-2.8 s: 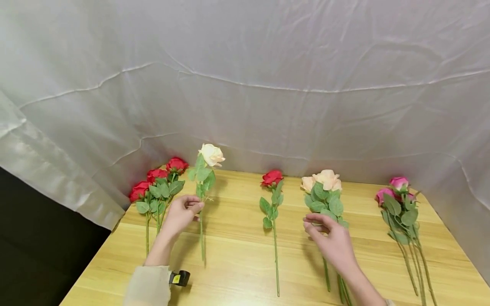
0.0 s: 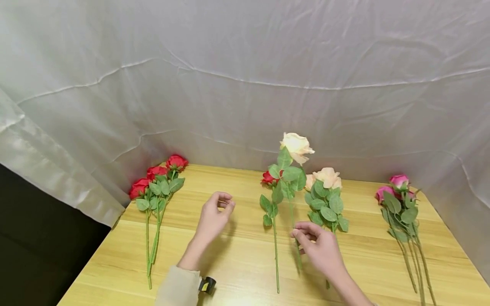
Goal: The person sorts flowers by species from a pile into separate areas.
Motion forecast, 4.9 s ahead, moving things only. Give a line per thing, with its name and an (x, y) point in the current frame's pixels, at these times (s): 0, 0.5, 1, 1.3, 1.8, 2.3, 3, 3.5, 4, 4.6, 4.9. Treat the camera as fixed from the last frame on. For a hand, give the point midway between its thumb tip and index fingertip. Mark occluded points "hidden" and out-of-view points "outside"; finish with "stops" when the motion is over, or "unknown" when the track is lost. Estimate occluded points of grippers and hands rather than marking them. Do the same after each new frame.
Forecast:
peach rose: (291, 190) (321, 193) (349, 198) (356, 207) (354, 222) (352, 224) stops
long-stemmed red rose: (164, 204) (164, 204) (164, 204) (164, 204) (164, 204) (164, 204) (165, 200) (165, 194) (181, 190) (209, 189) (225, 196)
left hand: (235, 200) (192, 192) (169, 200) (164, 205) (163, 209) (161, 212) (160, 210) (165, 200) (182, 195) (213, 193) (229, 200)
right hand: (294, 228) (323, 230) (350, 235) (361, 241) (362, 251) (359, 255) (357, 234) (328, 223) (303, 215) (274, 217) (263, 223)

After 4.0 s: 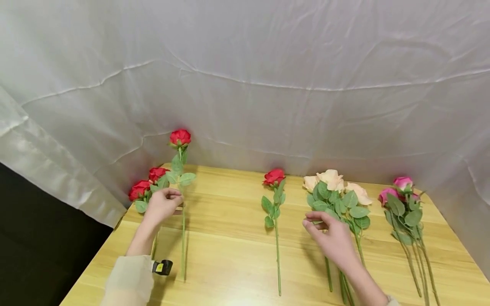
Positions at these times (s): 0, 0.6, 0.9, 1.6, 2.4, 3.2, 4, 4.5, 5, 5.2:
long-stemmed red rose: (182, 192) (209, 192) (225, 199) (250, 205) (272, 203) (300, 220) (292, 222) stops
short-stemmed red rose: (158, 184) (158, 184) (158, 184) (158, 184) (158, 184) (158, 184) (158, 184) (158, 184) (160, 205) (160, 205)
left hand: (184, 196) (215, 194) (230, 201) (253, 208) (244, 201) (178, 196) (166, 212) (160, 216) stops
right hand: (305, 217) (276, 219) (265, 225) (260, 234) (275, 231) (301, 247) (296, 250) (296, 248) (306, 224) (305, 219)

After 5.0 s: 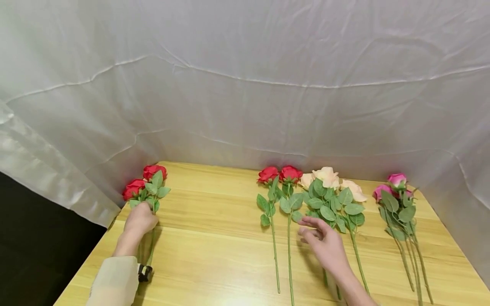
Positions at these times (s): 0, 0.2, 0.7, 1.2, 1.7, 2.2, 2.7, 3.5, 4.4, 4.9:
short-stemmed red rose: (155, 204) (154, 205) (161, 198) (186, 192) (218, 188) (244, 190) (254, 192) (269, 189) (258, 211) (258, 215)
left hand: (153, 217) (154, 216) (164, 203) (191, 195) (222, 194) (248, 196) (258, 197) (225, 183) (155, 198) (144, 210)
right hand: (301, 222) (301, 217) (288, 213) (271, 213) (260, 215) (255, 220) (258, 224) (269, 224) (265, 237) (264, 235)

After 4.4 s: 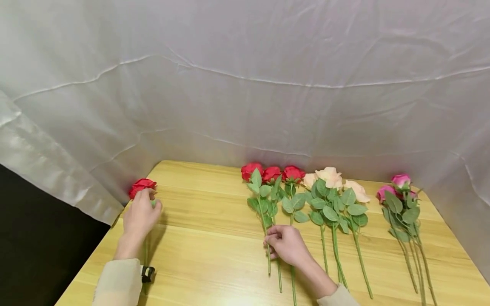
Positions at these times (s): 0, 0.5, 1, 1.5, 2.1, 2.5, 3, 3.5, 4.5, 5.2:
red rose: (149, 201) (149, 201) (149, 201) (146, 222) (150, 219) (155, 213) (173, 205) (196, 199) (230, 203) (265, 198)
left hand: (158, 196) (148, 209) (148, 219) (145, 222) (151, 210) (155, 203) (171, 192) (195, 186) (232, 190) (233, 189)
right hand: (268, 236) (266, 235) (266, 238) (267, 239) (266, 237) (271, 223) (260, 210) (244, 214) (240, 226) (267, 225)

